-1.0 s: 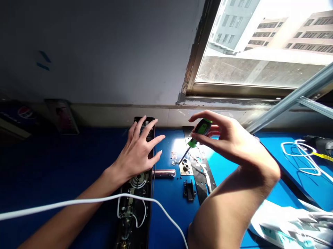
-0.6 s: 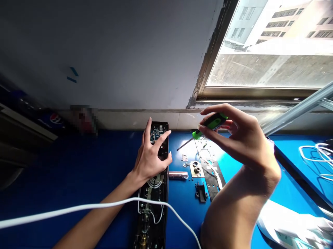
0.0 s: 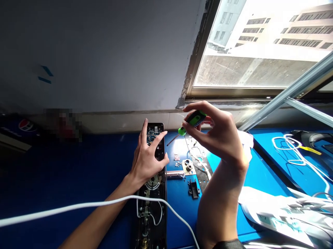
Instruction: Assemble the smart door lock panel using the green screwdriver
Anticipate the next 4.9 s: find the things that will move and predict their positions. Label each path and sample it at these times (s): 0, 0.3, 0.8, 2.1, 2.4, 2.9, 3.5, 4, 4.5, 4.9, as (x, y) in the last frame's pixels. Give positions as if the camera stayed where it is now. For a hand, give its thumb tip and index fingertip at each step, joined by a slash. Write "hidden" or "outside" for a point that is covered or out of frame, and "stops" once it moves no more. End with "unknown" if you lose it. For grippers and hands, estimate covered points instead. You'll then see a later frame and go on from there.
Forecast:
green and black screwdriver: (187, 126) (186, 125) (187, 113) (166, 105) (166, 105) (166, 107) (170, 110) stops
left hand: (164, 153)/(166, 133) (161, 151)/(163, 131) (163, 141)/(162, 124) (156, 135)/(159, 126) (155, 135)/(159, 126) (155, 135)/(158, 127) (155, 136)/(159, 129) stops
right hand: (185, 126)/(183, 114) (185, 125)/(182, 113) (185, 114)/(193, 92) (156, 108)/(160, 92) (164, 109)/(161, 94) (157, 109)/(161, 100) (168, 113)/(165, 98) (162, 111)/(164, 98) (165, 110)/(162, 94) (168, 110)/(163, 95)

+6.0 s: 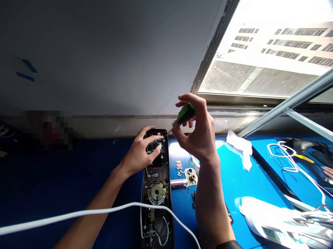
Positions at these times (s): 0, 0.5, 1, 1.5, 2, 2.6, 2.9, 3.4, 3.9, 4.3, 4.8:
green and black screwdriver: (183, 117) (184, 116) (209, 121) (212, 150) (215, 138) (190, 110) (170, 105) (153, 109) (155, 111) (157, 114) (155, 115)
left hand: (160, 145)/(163, 138) (161, 144)/(163, 135) (165, 147)/(168, 146) (181, 167)/(180, 172) (178, 152)/(176, 141) (150, 138)/(150, 126) (144, 135)/(146, 125) (149, 144)/(151, 134) stops
right hand: (179, 121)/(179, 99) (182, 119)/(181, 99) (200, 127)/(203, 105) (210, 149)/(203, 135) (211, 142)/(207, 124) (185, 113)/(203, 88) (164, 111)/(174, 82) (152, 113)/(151, 92) (150, 112)/(149, 97) (150, 115)/(148, 106) (154, 121)/(146, 97)

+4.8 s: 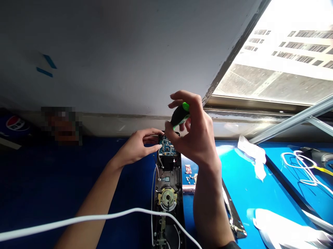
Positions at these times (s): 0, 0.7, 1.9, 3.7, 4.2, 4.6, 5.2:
green and black screwdriver: hidden hidden hidden outside hidden (233, 175) (212, 183)
left hand: (163, 147)/(165, 135) (163, 147)/(166, 135) (164, 144)/(164, 132) (198, 181)/(202, 187) (187, 162)/(192, 148) (184, 170)/(186, 139) (174, 170)/(175, 135)
right hand: (174, 123)/(169, 98) (173, 122)/(172, 102) (183, 121)/(178, 99) (232, 166)/(225, 150) (222, 154)/(218, 141) (206, 151)/(204, 142) (193, 152)/(193, 145)

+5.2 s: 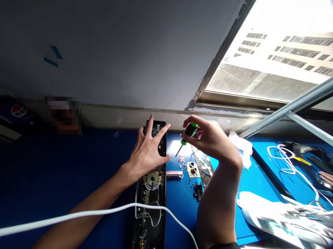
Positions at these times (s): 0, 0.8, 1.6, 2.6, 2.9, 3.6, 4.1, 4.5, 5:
green and black screwdriver: (187, 136) hidden (173, 173) (180, 175) (174, 184) stops
black door lock panel with handle: (152, 181) (152, 181) (152, 181) (147, 183) (146, 177) (149, 167) stops
left hand: (167, 156)/(169, 125) (168, 153)/(167, 125) (155, 147)/(157, 123) (163, 172)/(163, 146) (162, 165)/(163, 141) (163, 158)/(164, 141) (163, 168)/(167, 162) (159, 165)/(155, 174) (160, 167)/(154, 176)

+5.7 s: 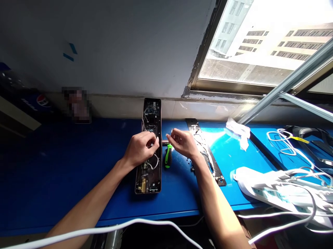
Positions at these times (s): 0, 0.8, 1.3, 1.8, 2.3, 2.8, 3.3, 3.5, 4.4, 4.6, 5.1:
green and black screwdriver: (169, 151) (169, 151) (169, 151) (169, 152) (178, 135) (187, 128) (187, 128) (187, 127) (190, 113) (195, 103) (189, 93)
black door lock panel with handle: (150, 142) (150, 142) (150, 142) (151, 141) (150, 143) (150, 147) (156, 152) (159, 152) stops
left hand: (158, 139)/(153, 147) (158, 140)/(154, 147) (158, 140)/(154, 147) (160, 140)/(157, 123) (159, 145)/(157, 117) (158, 149)/(157, 120) (168, 151)/(165, 124) (172, 149)/(168, 124) (178, 127)/(173, 106) (181, 128)/(176, 104) (175, 129)/(174, 105)
right hand: (167, 136)/(176, 142) (167, 136)/(174, 142) (167, 139)/(170, 141) (165, 146)/(173, 149) (174, 134)/(182, 134) (182, 128)/(189, 128) (182, 128)/(188, 128) (182, 128)/(188, 128) (187, 118)/(192, 119) (190, 108)/(195, 107) (185, 103)/(185, 99)

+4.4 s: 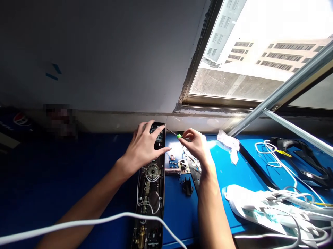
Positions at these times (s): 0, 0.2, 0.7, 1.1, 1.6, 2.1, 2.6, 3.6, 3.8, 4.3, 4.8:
green and black screwdriver: (181, 137) (185, 130) (178, 126) (179, 128) (172, 134) (171, 134) (180, 123) (182, 117) (183, 117) (183, 118) (177, 108)
left hand: (169, 148)/(164, 126) (173, 149)/(167, 123) (167, 148)/(165, 123) (164, 149)/(163, 124) (165, 149)/(162, 125) (158, 144)/(163, 140) (157, 149)/(162, 143) (155, 143)/(158, 142) (156, 143)/(161, 138) (155, 142)/(161, 136) (151, 139)/(157, 131)
right hand: (179, 137)/(184, 138) (181, 128)/(186, 127) (175, 126)/(176, 121) (174, 129)/(176, 125) (168, 137)/(168, 132) (167, 136)/(168, 131) (176, 119)/(177, 110) (184, 106)/(191, 102) (185, 105)/(193, 102) (183, 106)/(191, 107) (172, 104)/(186, 95)

